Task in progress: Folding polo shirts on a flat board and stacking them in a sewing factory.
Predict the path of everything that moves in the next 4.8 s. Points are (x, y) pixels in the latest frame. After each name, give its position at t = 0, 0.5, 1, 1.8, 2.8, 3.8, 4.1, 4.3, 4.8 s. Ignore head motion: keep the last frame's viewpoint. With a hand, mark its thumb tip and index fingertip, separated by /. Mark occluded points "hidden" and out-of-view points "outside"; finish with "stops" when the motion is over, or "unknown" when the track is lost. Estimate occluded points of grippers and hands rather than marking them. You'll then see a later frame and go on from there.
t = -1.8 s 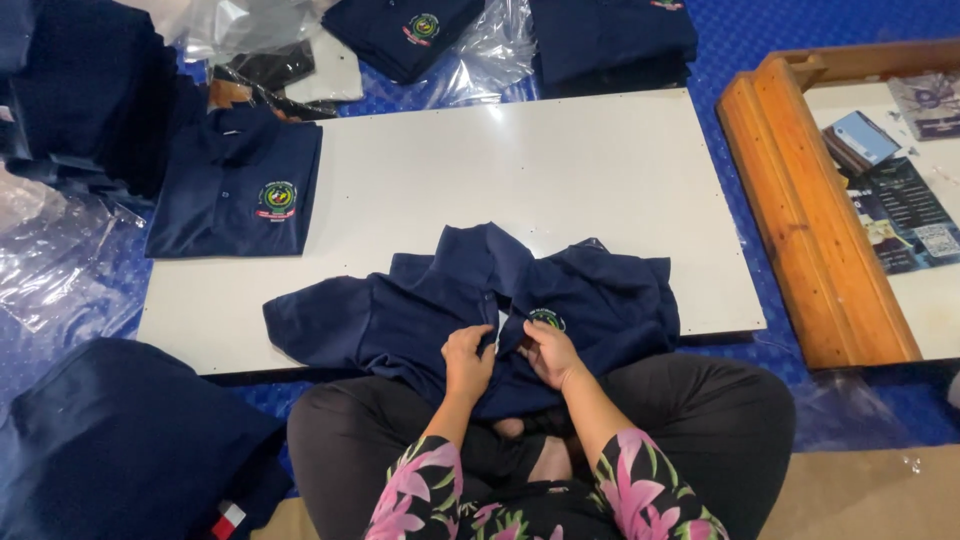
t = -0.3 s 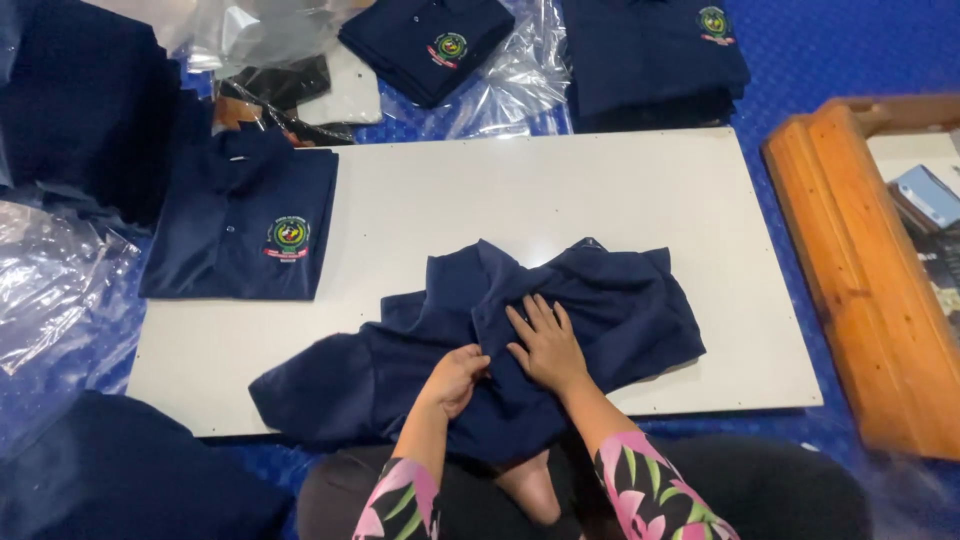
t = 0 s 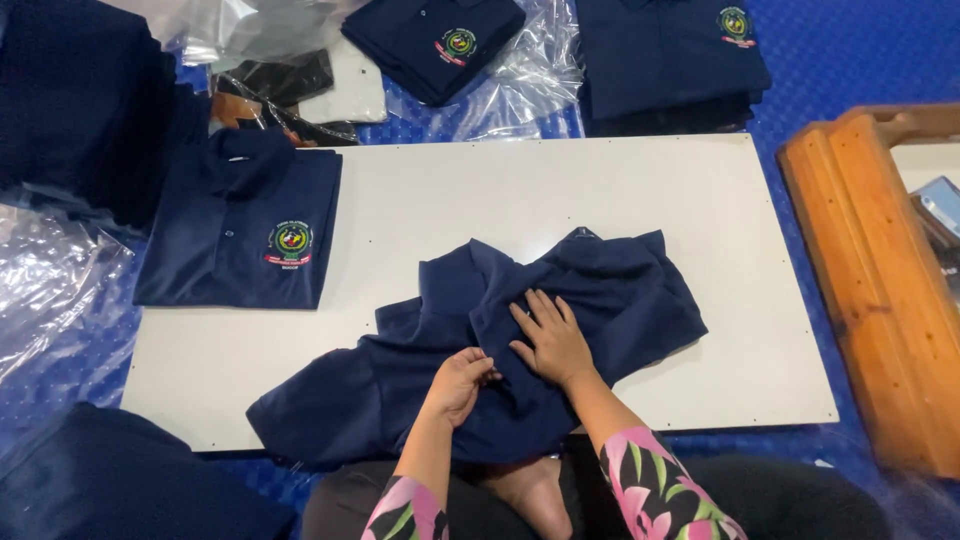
left hand: (492, 361)/(491, 359) (498, 348)/(491, 349) (499, 340)/(493, 352) (507, 343)/(511, 346) (480, 334)/(482, 336) (480, 332)/(489, 328) (483, 328)/(487, 323) (494, 336)/(487, 327) (501, 372)/(493, 368)
right hand: (509, 342)/(512, 304) (507, 337)/(511, 304) (509, 334)/(512, 303) (512, 330)/(516, 301) (509, 326)/(519, 296) (511, 326)/(521, 297) (511, 323)/(521, 295) (513, 322)/(521, 305) (513, 418)/(521, 359)

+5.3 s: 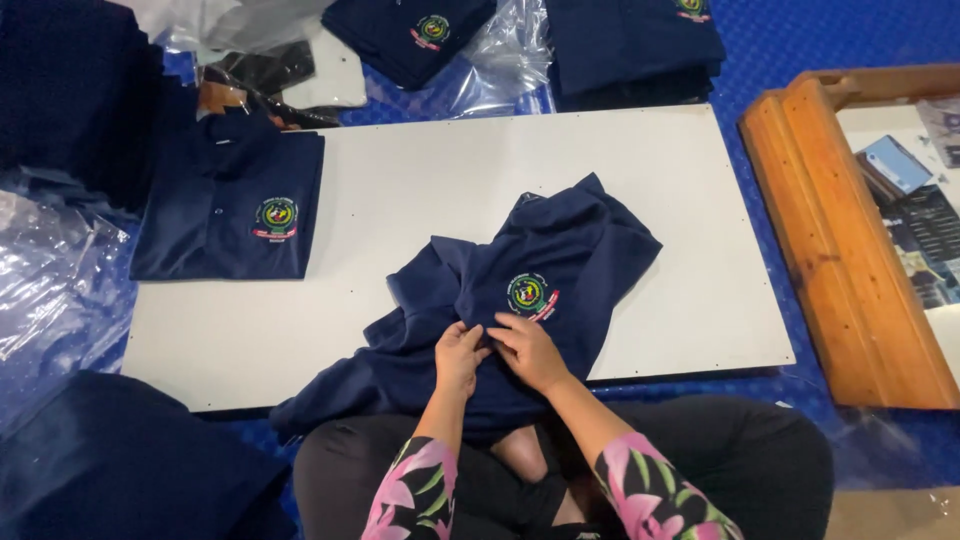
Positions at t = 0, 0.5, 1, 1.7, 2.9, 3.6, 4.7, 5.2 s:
black thread snips: hidden hidden (451, 175) (455, 179) (515, 349) stops
left hand: (480, 326)/(477, 322) (483, 334)/(473, 332) (479, 330)/(472, 328) (477, 323)/(482, 324) (489, 343)/(484, 333) (485, 346)/(481, 334) (489, 342)/(483, 334) (493, 344)/(486, 335)
right hand: (496, 343)/(488, 333) (496, 341)/(495, 330) (495, 337)/(496, 326) (458, 223)/(460, 207) (519, 361)/(515, 356) (523, 355)/(517, 369) stops

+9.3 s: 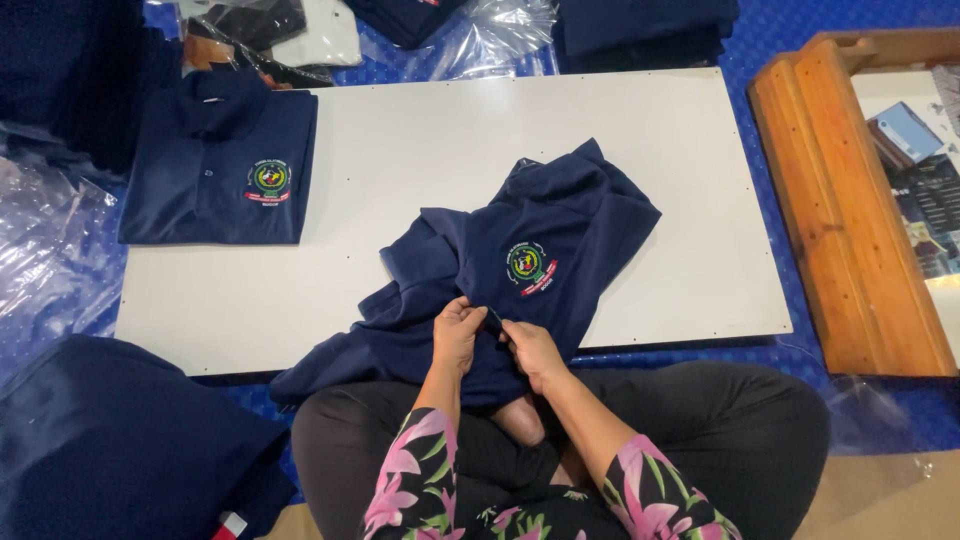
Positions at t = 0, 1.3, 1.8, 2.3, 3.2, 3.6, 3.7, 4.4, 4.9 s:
black thread snips: (499, 320) (568, 298) (668, 286) (708, 299) (790, 324) stops
left hand: (488, 308)/(480, 299) (478, 310)/(472, 296) (490, 317)/(477, 300) (483, 314)/(473, 300) (480, 317)/(479, 297) (497, 312)/(490, 308) (493, 311)/(487, 309) (494, 315)/(493, 314) (495, 313)/(478, 306)
right hand: (505, 321)/(501, 336) (575, 302)/(561, 313) (654, 292)/(664, 288) (784, 314)/(795, 304) (511, 308)/(509, 294) (508, 304)/(512, 298) (507, 305)/(506, 300) (508, 314)/(505, 312) (499, 320)/(504, 318)

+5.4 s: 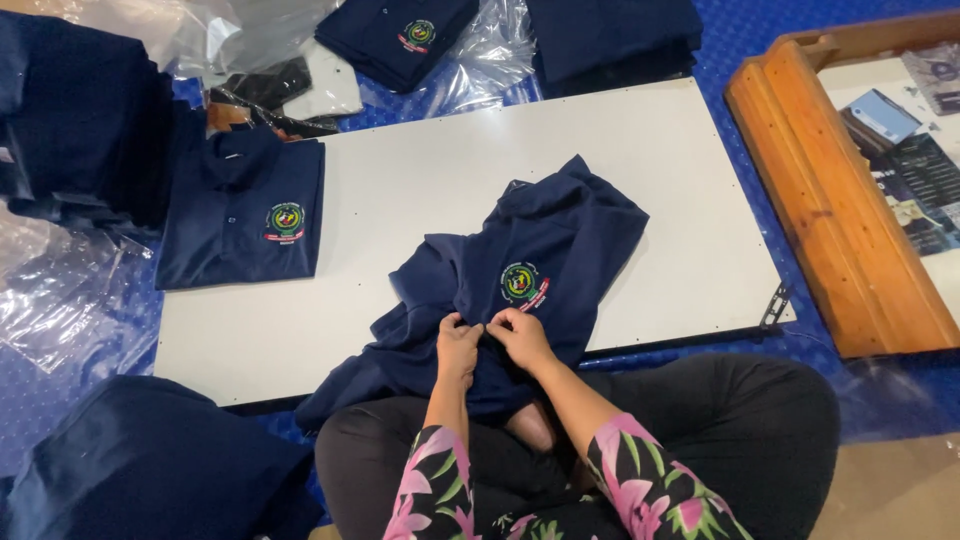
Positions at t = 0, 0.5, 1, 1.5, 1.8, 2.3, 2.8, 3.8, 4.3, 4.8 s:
left hand: (481, 325)/(458, 314) (484, 339)/(476, 316) (460, 315)/(459, 300) (461, 309)/(463, 310) (464, 309)/(462, 307) (461, 313)/(462, 310) (461, 312)/(444, 304) (465, 322)/(434, 302) (465, 325)/(441, 300) (466, 324)/(444, 304)
right hand: (490, 331)/(493, 329) (481, 316)/(492, 297) (480, 304)/(479, 299) (471, 306)/(473, 300) (473, 303)/(476, 299) (467, 314)/(474, 313) (470, 320)/(476, 317) (471, 307)/(470, 312) stops

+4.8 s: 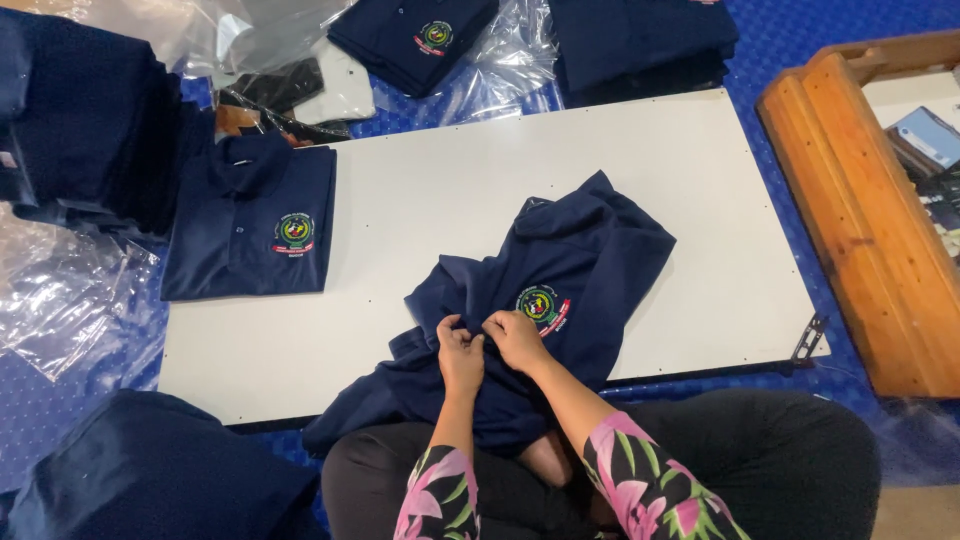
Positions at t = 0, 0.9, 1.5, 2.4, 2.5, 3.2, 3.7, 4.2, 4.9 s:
unfolded navy polo shirt with crest: (501, 320) (523, 356) (513, 348) stops
left hand: (480, 339)/(457, 318) (478, 334)/(463, 313) (532, 380)/(515, 336) (508, 274)/(514, 254) (514, 271)/(511, 269) (499, 250)/(498, 250) (505, 276)/(504, 270) (509, 265)/(513, 267) (497, 258)/(498, 257)
right hand: (482, 326)/(486, 332) (601, 333)/(619, 326) (515, 301)/(518, 290) (543, 297)/(543, 288) (547, 297)/(550, 289) (557, 300)/(544, 294) (524, 294)/(527, 279) (532, 283)/(539, 285) (530, 300)/(540, 306)

